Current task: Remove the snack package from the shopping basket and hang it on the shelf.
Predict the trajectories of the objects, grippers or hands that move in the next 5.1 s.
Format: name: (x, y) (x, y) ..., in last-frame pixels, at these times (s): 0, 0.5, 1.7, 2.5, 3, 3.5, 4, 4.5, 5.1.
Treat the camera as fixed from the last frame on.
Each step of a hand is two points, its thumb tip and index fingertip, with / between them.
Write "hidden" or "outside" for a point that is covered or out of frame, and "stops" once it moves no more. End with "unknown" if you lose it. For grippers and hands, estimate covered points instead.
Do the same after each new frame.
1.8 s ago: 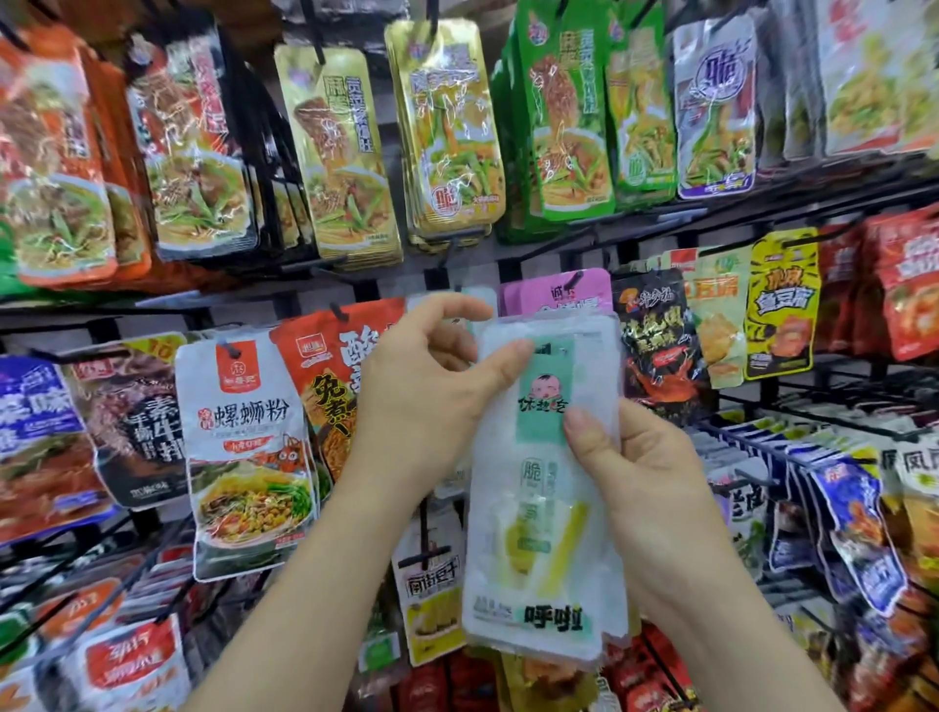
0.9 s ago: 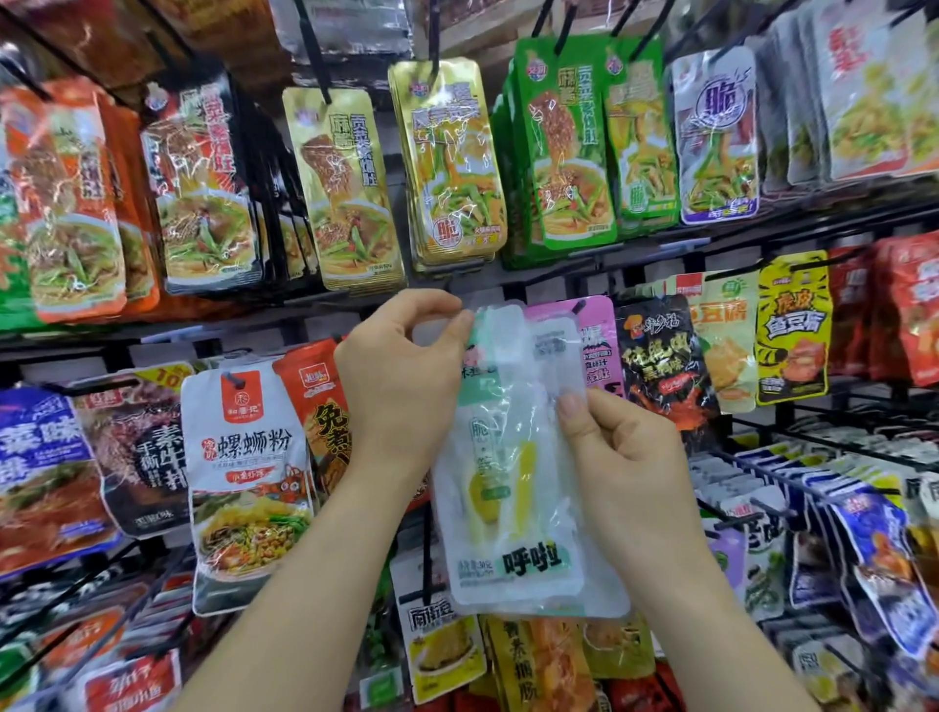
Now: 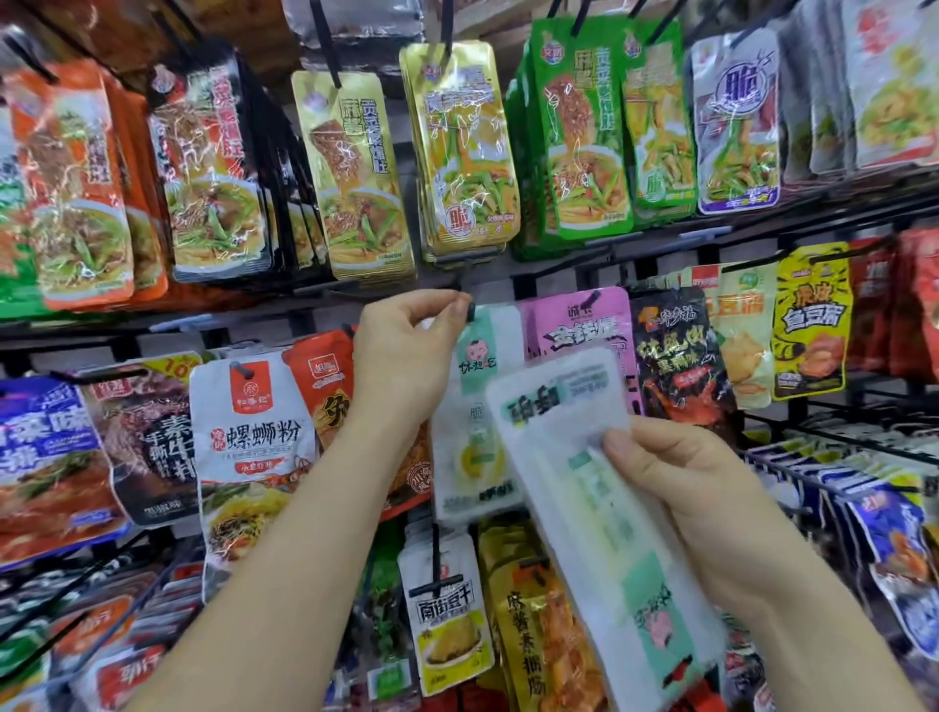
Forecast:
white and mint snack packet: (478, 414) (477, 421) hidden (453, 365) hidden hidden hidden hidden hidden
white and mint snack packet: (605, 529) (580, 492) (481, 464) (525, 590) (496, 457) (495, 433) (483, 414) (466, 415) (468, 419)
left hand: (462, 297)/(473, 295) (459, 359)/(448, 317) (463, 438)/(480, 418) (465, 456)/(495, 467) (477, 308)/(484, 321) (462, 300)/(468, 307) (399, 408)/(423, 303) (406, 420)/(420, 348) (451, 414)/(452, 374)
right hand: (604, 440)/(570, 456) (594, 415)/(563, 428) (513, 547)/(526, 428) (531, 443)/(524, 368) (519, 334)/(518, 364) (503, 315)/(518, 355) (497, 306)/(517, 335) (485, 380)/(495, 296) (485, 416)/(477, 333)

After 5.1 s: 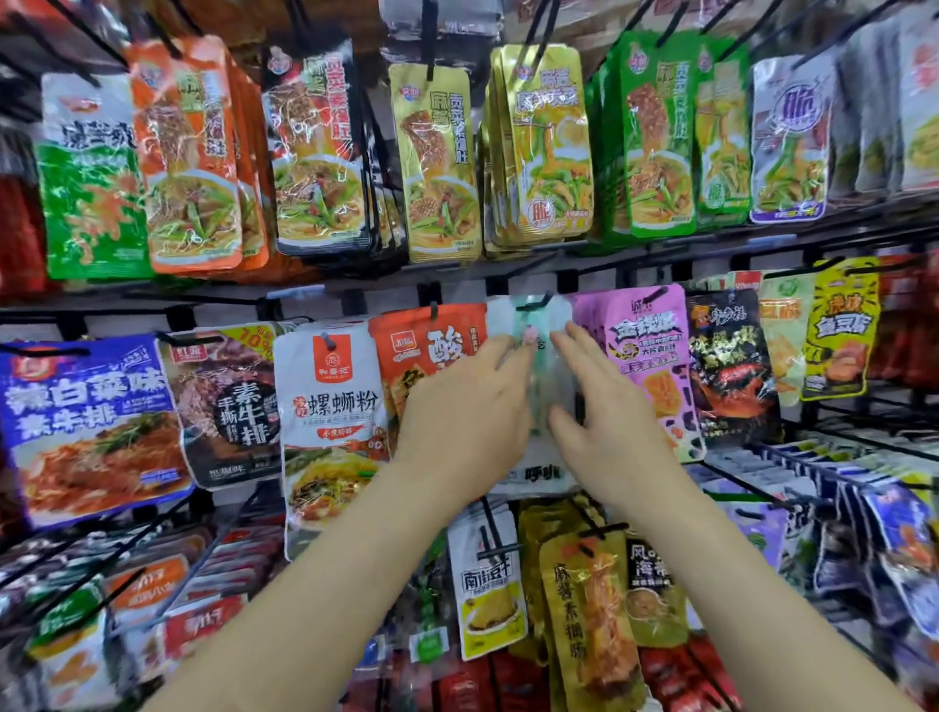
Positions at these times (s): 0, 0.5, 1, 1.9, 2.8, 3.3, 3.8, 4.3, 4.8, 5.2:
left hand: (523, 394)/(519, 358) (600, 595)/(613, 578) outside outside outside outside outside outside outside outside
right hand: (551, 398)/(546, 320) (842, 550)/(801, 541) outside outside outside outside outside outside outside outside

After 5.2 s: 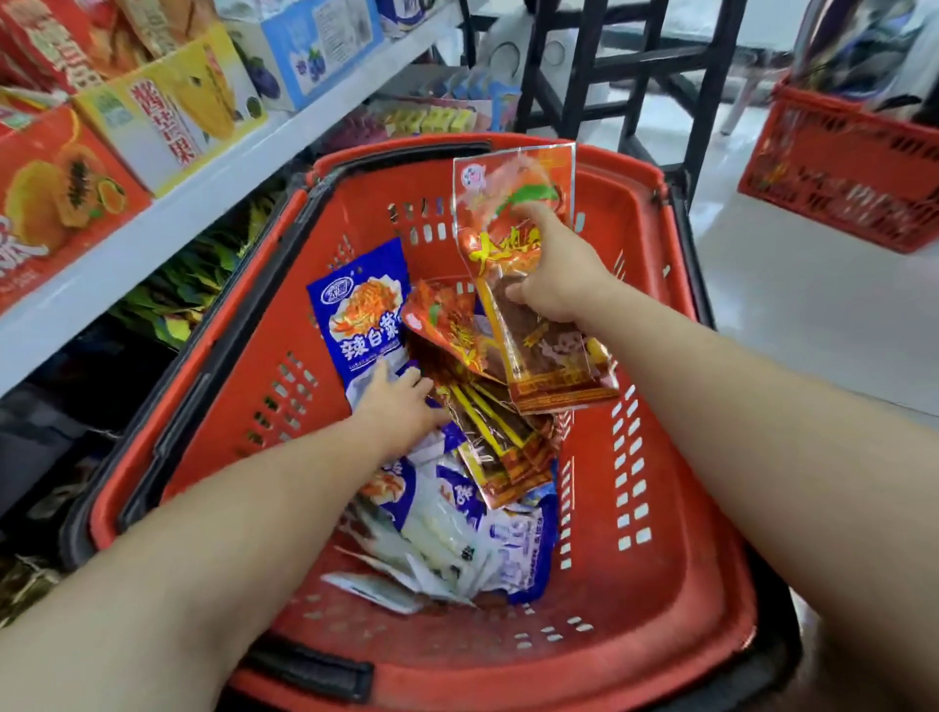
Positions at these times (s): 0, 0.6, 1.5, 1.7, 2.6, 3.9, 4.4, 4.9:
orange-red spicy strip packet: (531, 279) (515, 271) (539, 238) (527, 257) (558, 233) hidden hidden hidden
white and mint snack packet: hidden hidden (445, 341) (432, 374) (389, 273) hidden hidden hidden
large blue spicy cabbage snack pouch: (408, 467) (374, 391) stops
bunch of white and mint snack packets: hidden hidden (485, 349) (463, 409) (506, 409) stops
left hand: (418, 432)/(450, 410) (462, 543)/(535, 481) (455, 301)/(405, 271) (434, 334)/(393, 300) (388, 229)/(417, 227) unknown
right hand: (510, 285)/(514, 205) (538, 278)/(517, 193) (524, 217)/(517, 188) (506, 233)/(515, 183) (563, 173)/(528, 149) unknown

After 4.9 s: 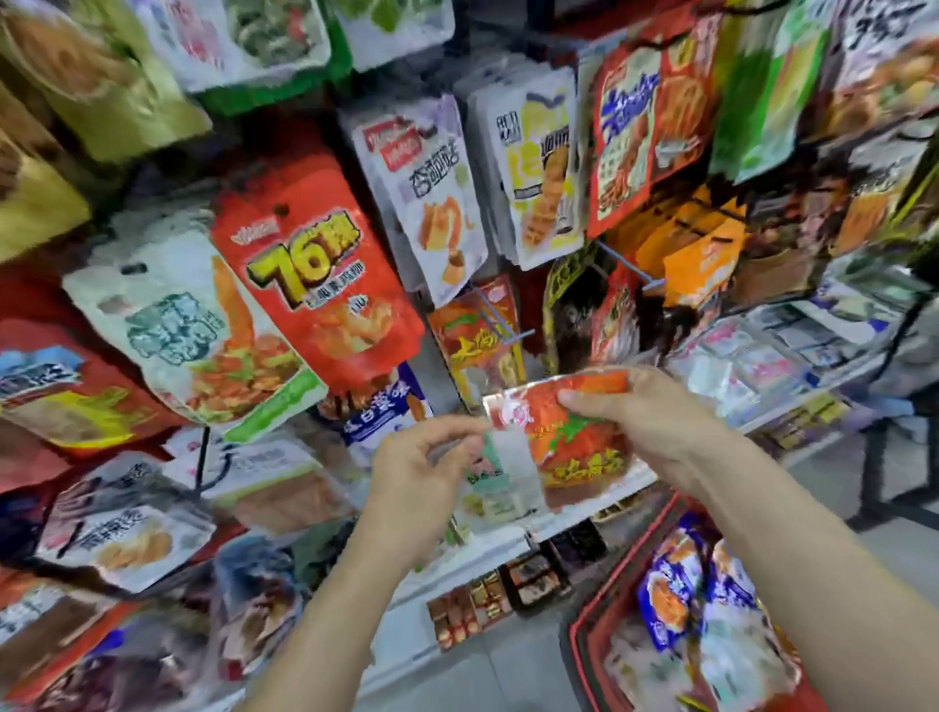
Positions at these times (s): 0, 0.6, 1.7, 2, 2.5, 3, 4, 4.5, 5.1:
orange-red spicy strip packet: (569, 437) (540, 422) (530, 403) (529, 390) (520, 386) (491, 345) hidden hidden hidden
white and mint snack packet: (496, 482) (483, 450) (487, 413) (487, 409) (477, 401) (471, 415) hidden hidden hidden
left hand: (477, 434)/(498, 435) (491, 395)/(496, 397) (502, 343)/(508, 341) (499, 332)/(504, 329) (484, 319)/(490, 329) (462, 346)/(455, 341) (329, 17)/(362, 126) unknown
right hand: (556, 397)/(559, 395) (537, 368)/(532, 380) (517, 340)/(508, 338) (507, 334)/(504, 332) (511, 332)/(508, 330) (514, 325)/(523, 303) unknown

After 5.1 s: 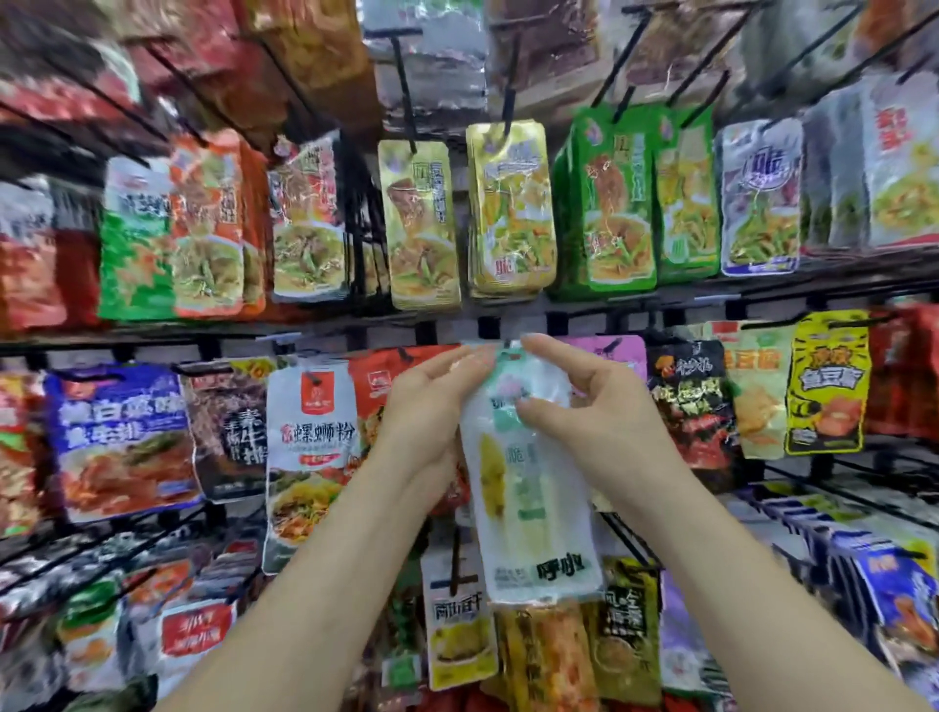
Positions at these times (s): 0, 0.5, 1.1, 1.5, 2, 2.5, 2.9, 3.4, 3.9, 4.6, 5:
white and mint snack packet: (528, 477) (510, 454) (505, 437) (501, 437) (517, 441) (506, 434) (507, 419) hidden hidden hidden hidden
left hand: (493, 364)/(500, 354) (493, 349)/(497, 328) (478, 412)/(470, 394) (482, 402)/(455, 425) (474, 377)/(483, 322) (489, 437)/(476, 375) (581, 504)/(587, 494) outside outside outside outside
right hand: (517, 399)/(517, 332) (512, 388)/(523, 325) (523, 388)/(544, 307) (523, 378)/(549, 319) (516, 377)/(499, 341) (549, 444)/(536, 428) (662, 478)/(635, 472) outside unknown

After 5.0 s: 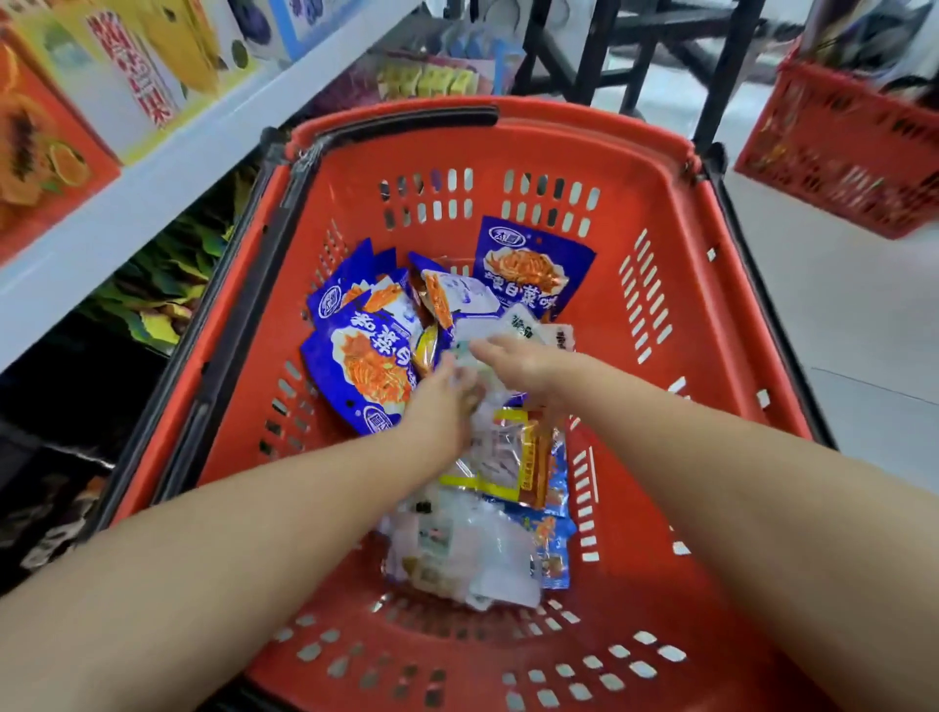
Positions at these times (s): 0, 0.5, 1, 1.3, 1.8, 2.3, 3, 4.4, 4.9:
bunch of white and mint snack packets: (506, 360) (577, 393) (622, 401) (632, 342) (553, 264) (570, 266) (563, 206) hidden outside
small blue and white snack packets: (546, 540) (549, 552) (523, 510) (528, 306) (423, 195) (418, 243) (365, 151) (403, 124) (276, 71)
white and mint snack packet: hidden hidden (459, 517) (503, 403) (467, 392) (425, 380) (468, 457) stops
left hand: (463, 437)/(475, 415) (512, 541)/(581, 514) (491, 489)/(499, 468) (500, 338)/(495, 319) (441, 269)/(430, 232) (429, 308)/(434, 276) (389, 157)/(380, 121) (418, 157)/(427, 108) (352, 111)/(345, 70)
right hand: (472, 332)/(493, 335) (508, 292)/(513, 295) (519, 317)/(530, 333) (537, 187)/(505, 258) (491, 211)/(490, 224) (526, 194)/(524, 200) (533, 101)/(540, 167) (583, 45)/outside (430, 195)/(391, 155)

